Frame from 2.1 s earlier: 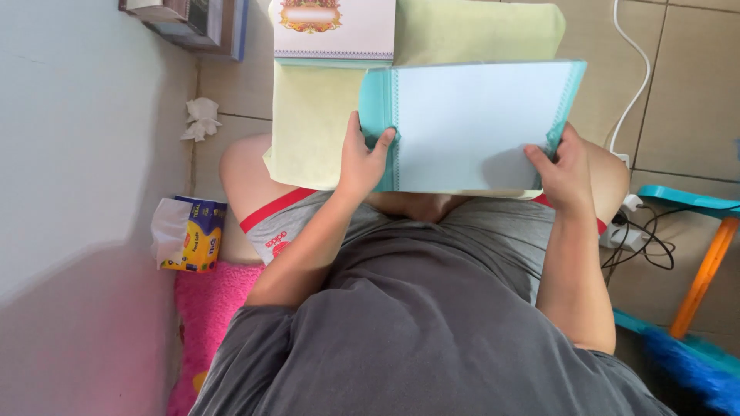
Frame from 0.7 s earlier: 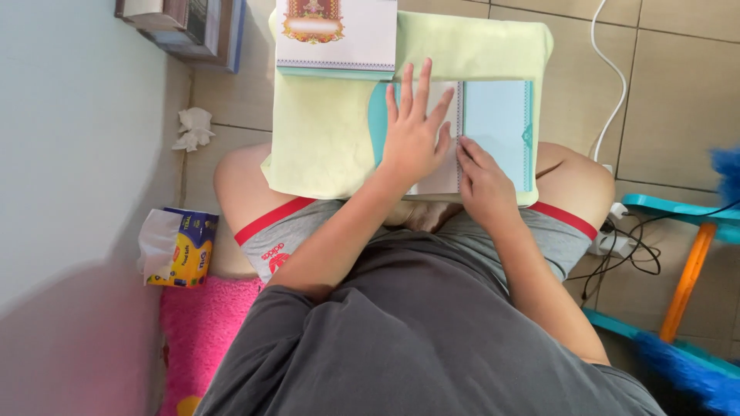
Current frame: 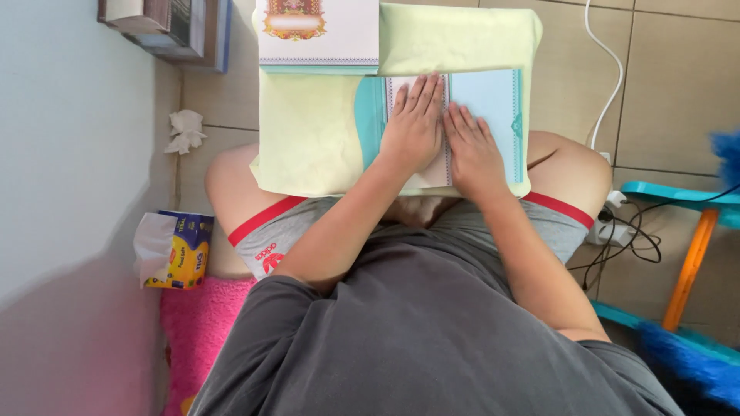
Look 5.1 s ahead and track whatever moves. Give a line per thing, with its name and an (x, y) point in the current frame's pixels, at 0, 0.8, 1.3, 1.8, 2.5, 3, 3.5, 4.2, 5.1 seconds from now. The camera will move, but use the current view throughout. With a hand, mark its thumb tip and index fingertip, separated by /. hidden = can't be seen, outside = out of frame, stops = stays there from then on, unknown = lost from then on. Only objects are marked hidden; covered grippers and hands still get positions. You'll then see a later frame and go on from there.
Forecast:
white and teal invitation card with gold ornament: (417, 131) (420, 133) (415, 129) (430, 127) (435, 124) (418, 128) stops
left hand: (440, 117)/(438, 80) (439, 119)/(438, 81) (438, 116)/(434, 80) (446, 126)/(464, 98) (411, 118)/(396, 69) (443, 121)/(443, 88) (439, 123)/(434, 86) (440, 125)/(431, 87) (429, 115)/(436, 100)
right hand: (449, 145)/(446, 112) (452, 173)/(455, 139) (446, 134)/(451, 99) (461, 179)/(462, 153) (473, 145)/(478, 121) (458, 158)/(445, 135) (458, 172)/(451, 136) (464, 175)/(454, 140) (450, 176)/(472, 133)

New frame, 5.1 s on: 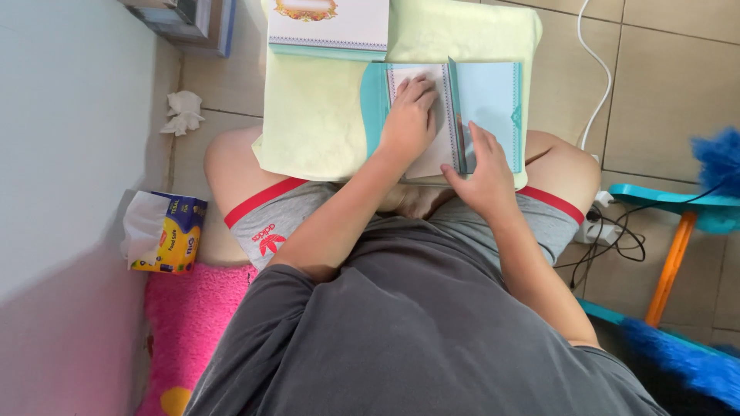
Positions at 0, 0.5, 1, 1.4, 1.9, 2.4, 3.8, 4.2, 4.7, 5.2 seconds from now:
white and teal invitation card with gold ornament: (424, 120) (438, 119) (426, 120) (422, 125) (418, 126) (421, 124) (429, 131) (387, 124) (312, 127) (309, 127)
left hand: (429, 109)/(436, 94) (440, 121)/(459, 110) (447, 118)/(447, 111) (441, 122)/(443, 92) (440, 118)/(436, 83) (443, 116)/(433, 80) (435, 122)/(441, 97) (360, 128)/(349, 100) (328, 110)/(303, 74) (466, 131)/(465, 94)
right hand: (448, 168)/(470, 127) (487, 147)/(472, 114) (494, 133)/(458, 122) (462, 159)/(460, 125) (452, 121)/(446, 91) (445, 103)/(440, 74) (456, 163)/(473, 126) (395, 192)/(386, 155) (505, 145)/(525, 122) (493, 150)/(523, 129)

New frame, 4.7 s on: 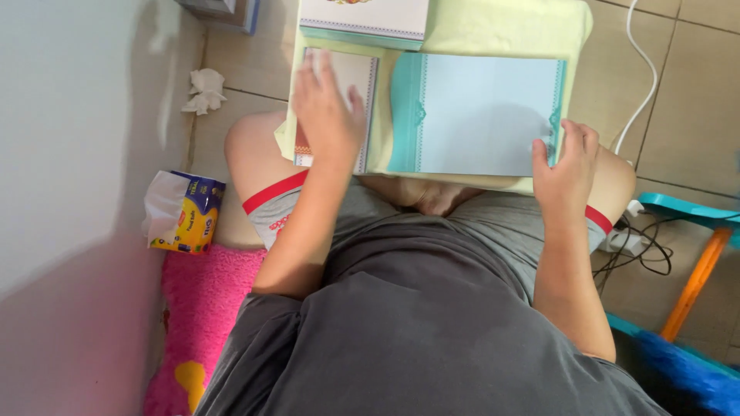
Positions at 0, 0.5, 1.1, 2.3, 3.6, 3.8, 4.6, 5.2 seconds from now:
white and teal invitation card with gold ornament: (476, 114) (470, 111) (473, 106) (453, 115) stops
left hand: (353, 95)/(331, 55) (495, 126)/(498, 87) (468, 94)/(487, 85) (476, 98)/(479, 59) (474, 99)/(471, 63) stops
right hand: (536, 144)/(560, 122) (521, 148)/(556, 129) (469, 170)/(483, 122) (485, 151)/(484, 116) (490, 102)/(488, 64) (486, 141)/(490, 106) (484, 144)/(491, 109) (482, 142)/(485, 108)

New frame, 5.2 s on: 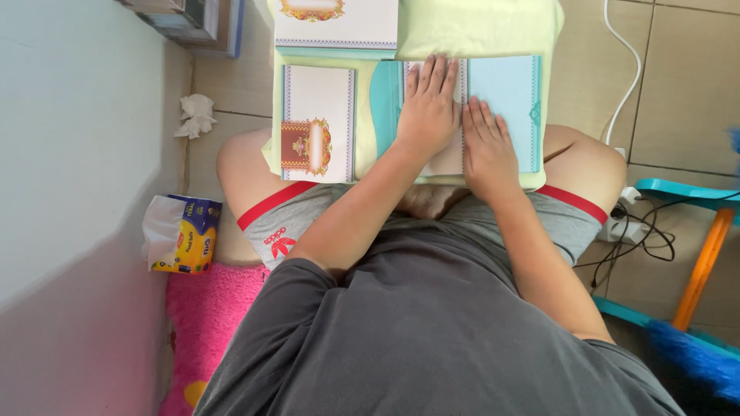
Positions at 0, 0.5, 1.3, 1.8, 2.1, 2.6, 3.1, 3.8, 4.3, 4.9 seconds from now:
white and teal invitation card with gold ornament: (435, 118) (436, 121) (435, 119) (470, 105) (440, 118) (416, 119) (417, 120) (417, 119) (417, 120) (432, 122)
left hand: (455, 99)/(450, 60) (455, 98)/(451, 61) (470, 115)/(488, 87) (429, 95)/(419, 68) (440, 109)/(446, 71) (443, 105)/(442, 74) (443, 114)/(432, 79) (440, 116)/(428, 76) (432, 114)/(426, 76) (441, 115)/(458, 109)
right hand: (466, 140)/(467, 106) (469, 96)/(463, 61) (466, 166)/(466, 158) (509, 133)/(521, 102) (478, 131)/(483, 108) (455, 151)/(446, 125) (457, 149)/(447, 114) (459, 132)/(447, 99) (463, 171)/(453, 137) (476, 148)/(471, 117)

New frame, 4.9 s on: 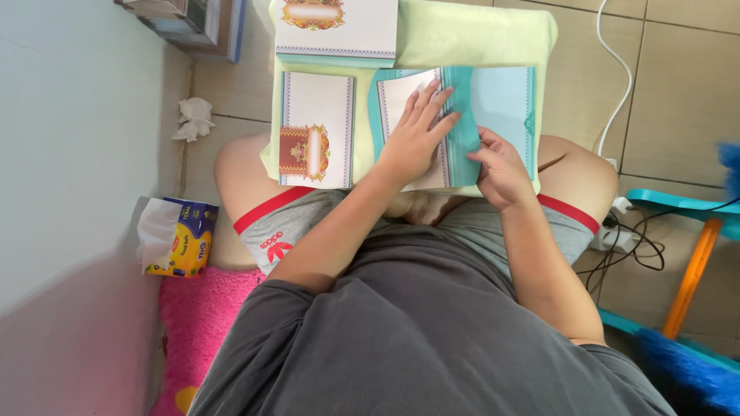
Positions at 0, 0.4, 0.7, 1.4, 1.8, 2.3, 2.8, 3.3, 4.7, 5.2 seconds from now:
white and teal invitation card with gold ornament: (428, 128) (413, 125) (415, 129) (415, 130) (415, 129) (414, 131) (415, 131) (318, 115) (325, 122) (325, 122)
white and teal invitation card with gold ornament: hidden hidden hidden hidden hidden hidden hidden (456, 123) (463, 113) (467, 112)
left hand: (437, 122)/(453, 116) (439, 122)/(439, 111) (438, 122)/(436, 83) (438, 120)/(430, 82) (434, 120)/(432, 83) (434, 119)/(428, 84) (446, 197)/(456, 146) (308, 164)/(299, 172) (419, 105)/(400, 75) (426, 110)/(413, 83)
right hand: (471, 154)/(466, 124) (456, 157)/(448, 132) (455, 166)/(450, 139) (447, 143)/(446, 112) (453, 151)/(445, 119) (443, 107)/(440, 77) (474, 149)/(466, 127) (471, 155)/(471, 128) (520, 144)/(540, 129) (523, 144)/(546, 130)

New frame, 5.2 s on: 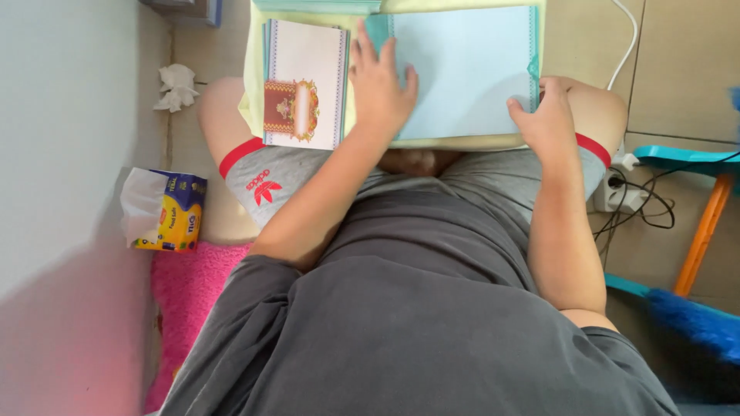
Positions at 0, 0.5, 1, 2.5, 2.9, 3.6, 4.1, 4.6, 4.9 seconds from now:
white and teal invitation card with gold ornament: (454, 74) (456, 76) (453, 76) (429, 83) (431, 82) (432, 82) (430, 79) (433, 77) (470, 70)
left hand: (411, 71)/(396, 41) (459, 94)/(465, 54) (461, 89)/(466, 56) (448, 62)/(444, 21) (449, 59)/(444, 19) (448, 59)/(445, 18) (447, 58)/(445, 16) (463, 84)/(467, 79) (428, 53)/(425, 44)
right hand: (513, 105)/(537, 90) (535, 95)/(549, 70) (533, 90)/(534, 64) (462, 119)/(461, 81) (467, 60)/(462, 22) (467, 56)/(464, 18) (462, 147)/(464, 119) (471, 127)/(467, 112) (512, 87)/(539, 51)

